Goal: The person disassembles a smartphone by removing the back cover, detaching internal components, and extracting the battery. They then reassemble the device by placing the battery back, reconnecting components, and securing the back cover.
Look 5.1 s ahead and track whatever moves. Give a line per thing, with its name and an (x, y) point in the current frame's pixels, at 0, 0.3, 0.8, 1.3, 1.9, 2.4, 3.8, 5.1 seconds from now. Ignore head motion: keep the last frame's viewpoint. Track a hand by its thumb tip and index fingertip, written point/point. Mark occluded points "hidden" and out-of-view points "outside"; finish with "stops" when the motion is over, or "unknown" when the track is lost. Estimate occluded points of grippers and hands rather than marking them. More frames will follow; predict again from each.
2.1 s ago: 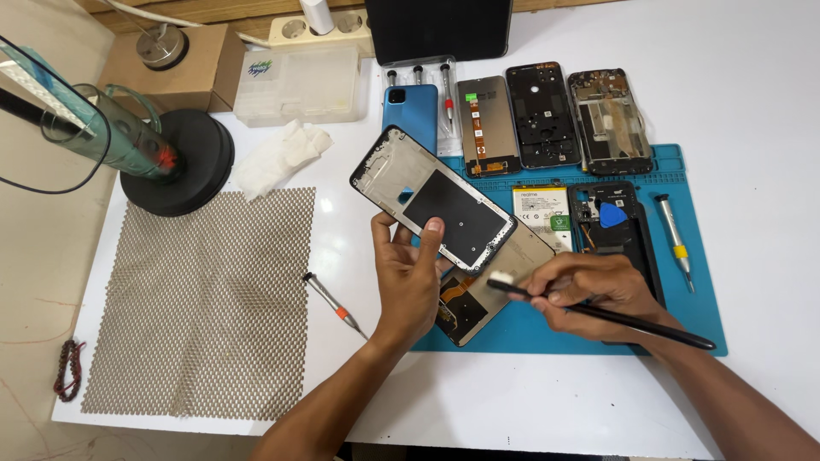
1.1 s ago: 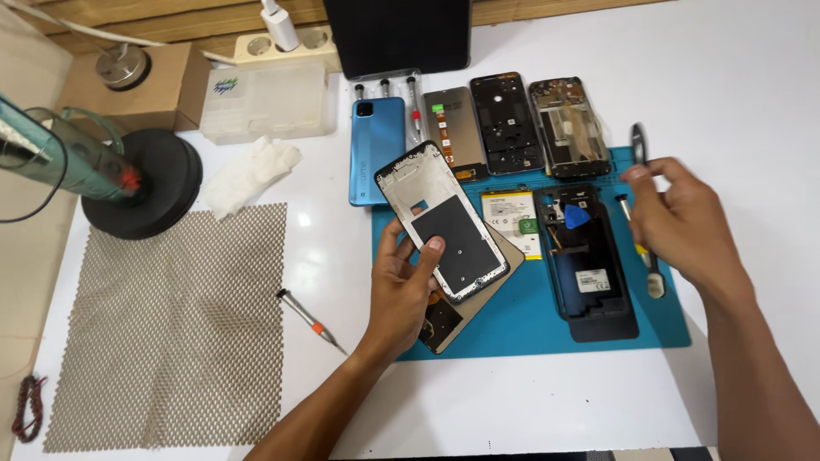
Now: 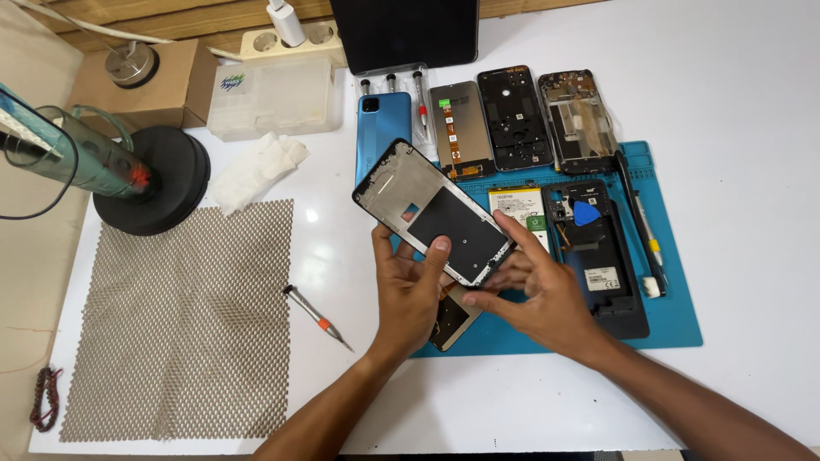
right hand: (473, 304)/(499, 211) (484, 301)/(503, 209) (482, 308)/(501, 211) (490, 300)/(500, 211) (489, 298)/(501, 215) (484, 301)/(499, 214) (490, 292)/(498, 217) (494, 297)/(494, 252)

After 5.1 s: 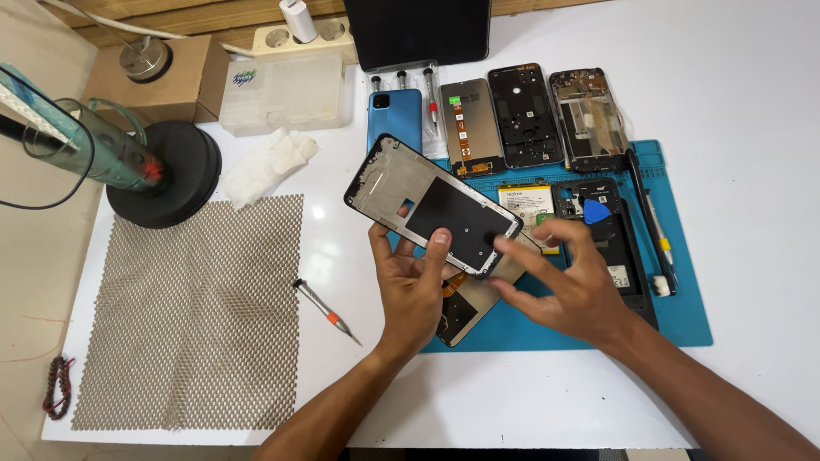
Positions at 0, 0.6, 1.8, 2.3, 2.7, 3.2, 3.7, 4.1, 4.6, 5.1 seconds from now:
phone midframe with circuit board: (433, 205) (436, 207) (446, 207) (493, 205) (485, 208) (495, 192) (514, 202) (522, 195) (522, 205) (535, 203)
left hand: (442, 237)/(409, 206) (448, 239)/(415, 209) (449, 240)/(424, 206) (433, 227)/(402, 187) (433, 232)/(400, 184) (446, 236)/(435, 213) (470, 258)/(460, 252) (452, 242)/(446, 210) (439, 239)/(448, 236) (461, 253)/(465, 236)
right hand: (499, 291)/(500, 247) (503, 292)/(490, 278) (501, 281)/(511, 210) (568, 215)/(570, 178) (556, 229)/(572, 171) (548, 228)/(578, 159) (564, 214)/(592, 163) (598, 186)/(596, 161) (571, 209)/(596, 158) (581, 202)/(608, 150)

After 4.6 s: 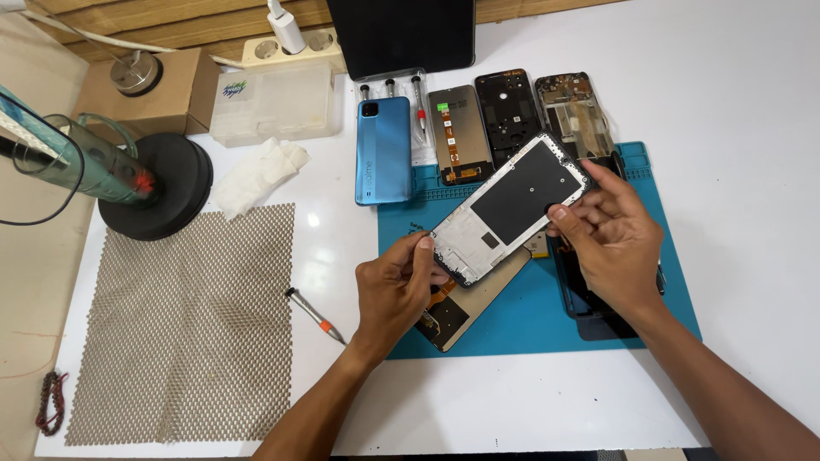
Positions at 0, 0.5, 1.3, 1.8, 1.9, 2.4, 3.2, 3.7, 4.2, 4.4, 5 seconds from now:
phone midframe with circuit board: (510, 209) (521, 207) (515, 240) (517, 240) (520, 238) (544, 227) (531, 220) (515, 234) (512, 237) (507, 236) (502, 240)
left hand: (429, 243)/(438, 240) (450, 257)/(455, 240) (525, 332)/(505, 306) (525, 333)/(509, 304) (524, 329)/(509, 306) (506, 317)/(509, 288) (520, 327)/(497, 269) (469, 268)/(458, 233) (467, 269)/(458, 233) (461, 264)/(454, 232) (454, 261)/(449, 229)
right hand: (558, 212)/(580, 161) (567, 205)/(592, 153) (525, 266)/(528, 205) (532, 267)/(537, 195) (542, 261)/(552, 186) (568, 217)/(583, 176) (581, 218)/(572, 200) (576, 226)/(566, 207) (568, 229)/(571, 229) (559, 232)/(561, 221) (546, 239)/(546, 209)

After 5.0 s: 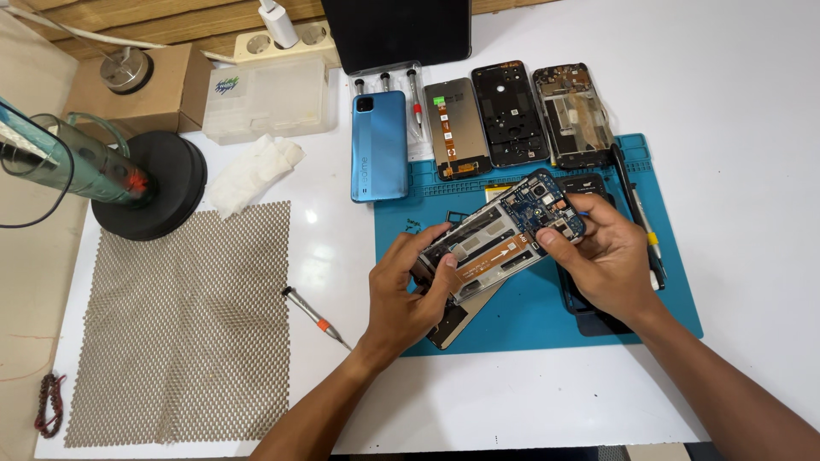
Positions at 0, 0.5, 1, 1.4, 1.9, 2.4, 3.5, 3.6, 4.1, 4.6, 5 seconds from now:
phone midframe with circuit board: (501, 237) (506, 242) (503, 243) (501, 244) (503, 246) (503, 245) (519, 278) stops
left hand: (453, 259)/(448, 227) (460, 265)/(454, 231) (457, 264)/(451, 231) (456, 265)/(452, 232) (458, 265)/(454, 232) (461, 268)/(455, 235) (484, 293)/(486, 282) stops
right hand: (546, 235)/(546, 205) (544, 233)/(541, 213) (549, 237)/(540, 212) (543, 237)/(536, 219) (543, 238)/(541, 222) (545, 232)/(540, 217) (557, 249)/(543, 241) (555, 250)/(541, 245) (562, 252)/(546, 243) (561, 257)/(544, 240) (565, 258)/(546, 241)

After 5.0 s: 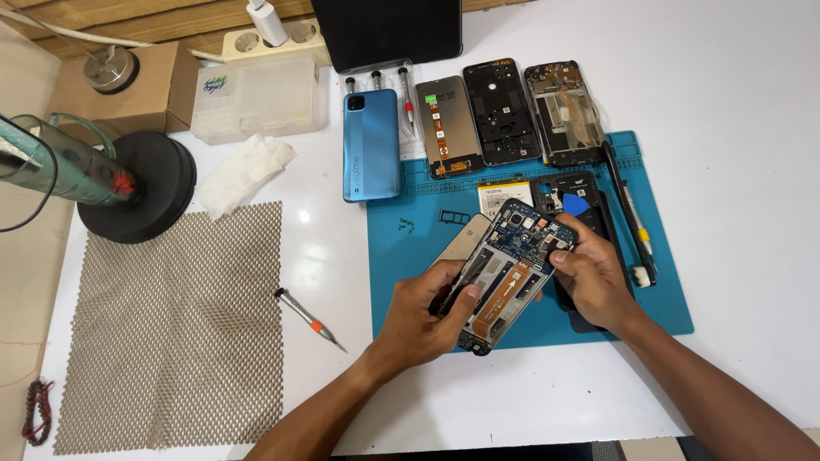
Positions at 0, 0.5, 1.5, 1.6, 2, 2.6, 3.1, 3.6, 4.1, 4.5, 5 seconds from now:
phone midframe with circuit board: (509, 275) (509, 280) (499, 276) (501, 277) (502, 283) (556, 247) (621, 214) (593, 224) (560, 230) (585, 257) (544, 256)
phone display panel with orange flex cable: (464, 245) (464, 245) (464, 245) (464, 245) (464, 245) (464, 245) (464, 283) (455, 290) (457, 276) (461, 268) (474, 276)
left hand: (476, 291)/(479, 281) (479, 295)/(482, 286) (482, 310)/(482, 287) (484, 315)/(483, 287) (497, 329)/(487, 290) (485, 298)/(477, 262) (493, 322)/(434, 230) (479, 307)/(454, 253) (446, 274)/(442, 217) (431, 262)/(460, 225) (491, 306)/(477, 234)
right hand: (556, 256)/(538, 239) (552, 250)/(534, 243) (536, 238)/(522, 197) (537, 239)/(522, 198) (532, 242)/(518, 201) (569, 212)/(570, 172) (653, 181)/(653, 155) (615, 190)/(610, 162) (582, 192)/(574, 170) (602, 213)/(545, 183) (589, 228)/(536, 188)

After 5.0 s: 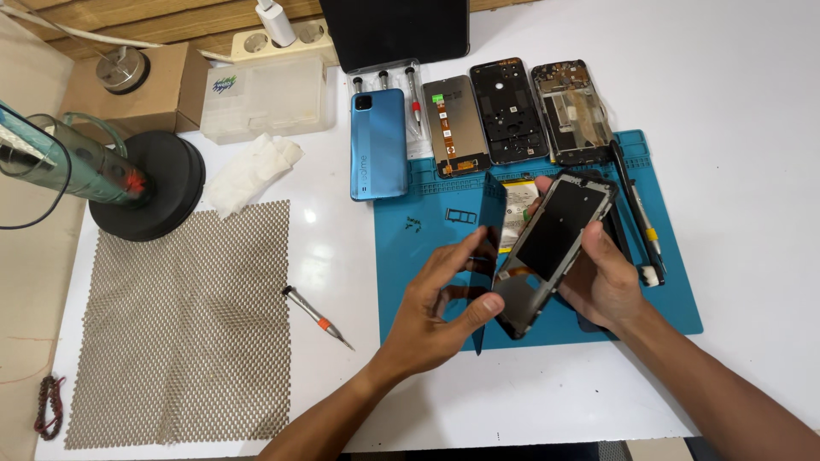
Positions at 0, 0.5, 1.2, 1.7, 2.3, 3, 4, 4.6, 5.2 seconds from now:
phone midframe with circuit board: (551, 254) (564, 237) (533, 251) (533, 255) (526, 261) (505, 232) (492, 236) (496, 252) (489, 286)
phone display panel with orange flex cable: (486, 262) (498, 257) (510, 260) (513, 262) (510, 261) hidden hidden hidden hidden
left hand: (499, 302)/(485, 231) (506, 314)/(496, 251) (514, 315)/(504, 263) (511, 320)/(510, 269) (503, 315)/(513, 264) (456, 265)/(456, 233) (444, 249)/(447, 238) (464, 312)/(451, 231) (453, 334)/(456, 258)
right hand: (596, 225)/(544, 186) (605, 228)/(560, 174) (539, 271)/(528, 214) (534, 276)/(525, 204) (535, 272)/(525, 210) (554, 214)/(551, 210) (539, 236)/(536, 215) (530, 248)/(525, 232) (519, 307)/(520, 236)

